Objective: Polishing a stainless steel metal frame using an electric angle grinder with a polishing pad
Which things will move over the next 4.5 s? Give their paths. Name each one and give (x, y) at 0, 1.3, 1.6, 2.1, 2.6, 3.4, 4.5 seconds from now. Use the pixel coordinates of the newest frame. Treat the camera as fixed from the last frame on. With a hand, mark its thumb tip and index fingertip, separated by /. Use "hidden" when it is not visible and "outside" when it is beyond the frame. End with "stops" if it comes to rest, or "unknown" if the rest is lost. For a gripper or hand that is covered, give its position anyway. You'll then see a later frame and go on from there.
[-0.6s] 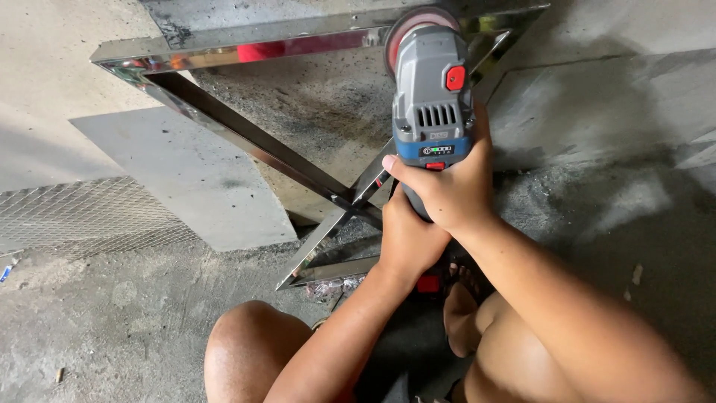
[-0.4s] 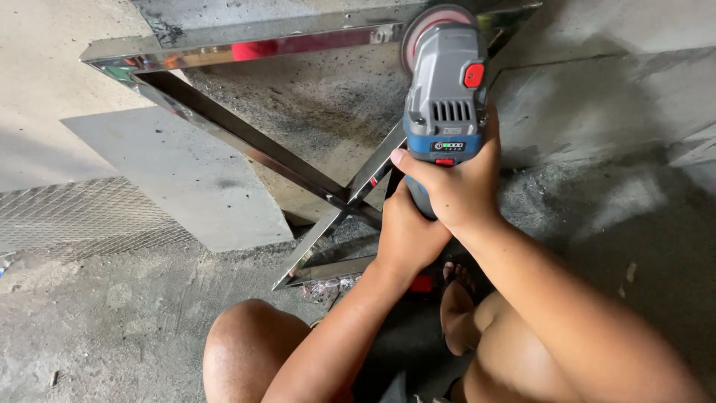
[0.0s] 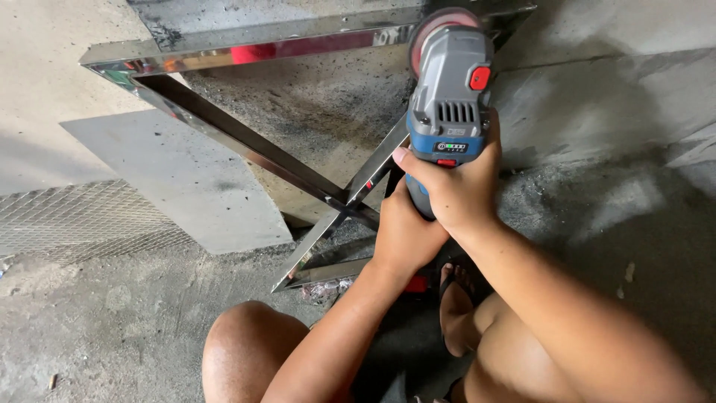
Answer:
gray and blue cordless angle grinder: (449, 122) (437, 122) (413, 128) (419, 116) (422, 121) (402, 119) (395, 124)
left hand: (455, 211)/(433, 188) (447, 211)/(426, 190) (442, 210)/(423, 188) (443, 206)/(421, 184) (438, 210)/(417, 190) (426, 208)/(408, 187) (427, 207)/(409, 184)
right hand: (406, 155)/(448, 107) (394, 157)/(437, 102) (378, 167)/(414, 101) (380, 155)/(418, 91) (383, 157)/(420, 104) (364, 159)/(400, 100) (359, 163)/(390, 101)

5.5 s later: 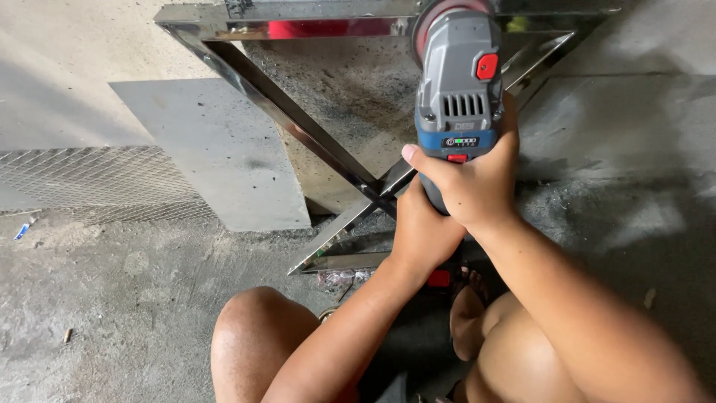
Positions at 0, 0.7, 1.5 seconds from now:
gray and blue cordless angle grinder: (458, 116) (418, 113) (408, 113)
left hand: (473, 204)/(455, 181) (458, 193)/(436, 171) (450, 195)/(429, 173)
right hand: (415, 149)/(465, 90) (386, 152)/(422, 84) (379, 150)/(420, 82)

